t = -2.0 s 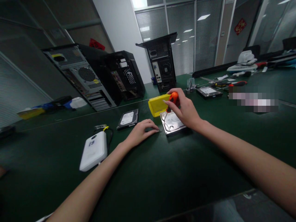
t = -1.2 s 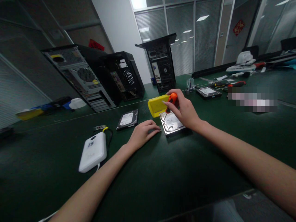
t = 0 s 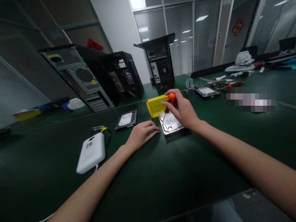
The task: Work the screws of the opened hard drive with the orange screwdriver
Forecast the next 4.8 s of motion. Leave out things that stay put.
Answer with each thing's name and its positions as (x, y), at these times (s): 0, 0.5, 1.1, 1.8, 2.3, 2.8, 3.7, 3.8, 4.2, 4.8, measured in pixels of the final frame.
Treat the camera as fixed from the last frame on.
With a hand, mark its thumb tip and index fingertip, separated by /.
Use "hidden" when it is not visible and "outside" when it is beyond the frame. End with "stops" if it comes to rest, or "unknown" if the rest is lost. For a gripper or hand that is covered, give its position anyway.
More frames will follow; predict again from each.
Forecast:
orange and black screwdriver: (168, 106) (168, 105) (168, 106) (168, 106) (168, 106) (167, 107) (158, 98) (159, 99) stops
left hand: (158, 132)/(160, 132) (158, 123)/(159, 123) stops
right hand: (164, 105)/(166, 96) (164, 104)/(165, 96) (164, 104)/(166, 96) (164, 105)/(166, 96) (164, 105)/(166, 96) (163, 105)/(165, 97) (150, 92)/(153, 90) (151, 92)/(154, 90) (149, 95)/(153, 93) (149, 94)/(153, 92)

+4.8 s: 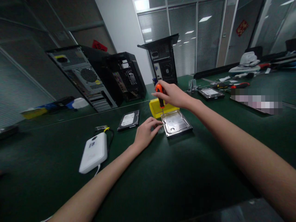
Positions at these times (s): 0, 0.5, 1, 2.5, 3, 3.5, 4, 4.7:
left hand: (161, 126)/(164, 124) (162, 126)/(164, 124) (162, 126)/(164, 123) (160, 125)/(158, 124) (161, 127)/(159, 121) (162, 127)/(160, 123) (160, 125)/(160, 125) (162, 124)/(157, 116)

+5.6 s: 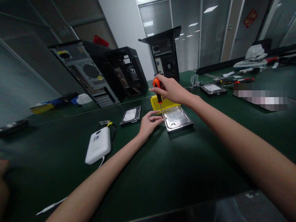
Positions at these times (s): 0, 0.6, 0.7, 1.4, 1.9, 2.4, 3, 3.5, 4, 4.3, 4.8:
left hand: (165, 119)/(160, 112) (167, 118)/(163, 114) (166, 119)/(163, 113) (165, 119)/(164, 119) (164, 119)/(164, 119) (163, 119)/(164, 119) (163, 119)/(164, 119) (162, 121)/(164, 120) (163, 121)/(163, 120) (163, 121)/(164, 120) (159, 119)/(160, 117)

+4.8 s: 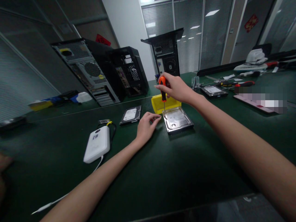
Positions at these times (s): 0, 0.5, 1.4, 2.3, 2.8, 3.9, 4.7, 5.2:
left hand: (160, 119)/(161, 118) (154, 121)/(155, 120) (155, 120)/(157, 119) (155, 121)/(158, 121) (154, 123)/(158, 120) (163, 121)/(164, 107) (163, 122)/(167, 120) (163, 121)/(165, 120)

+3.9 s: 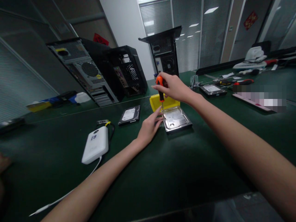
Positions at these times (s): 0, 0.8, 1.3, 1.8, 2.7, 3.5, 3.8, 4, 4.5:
left hand: (162, 121)/(163, 107) (162, 122)/(166, 119) (161, 121)/(163, 120) (161, 121)/(163, 120) (162, 121)/(163, 120) (163, 122)/(161, 117) (161, 122)/(163, 119) stops

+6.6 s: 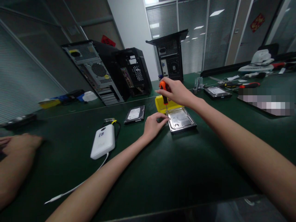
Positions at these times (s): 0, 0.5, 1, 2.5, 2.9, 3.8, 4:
right hand: (157, 92)/(161, 89) (156, 92)/(160, 89) (155, 93)/(160, 91) (154, 92)/(155, 86) (155, 91)/(156, 86) stops

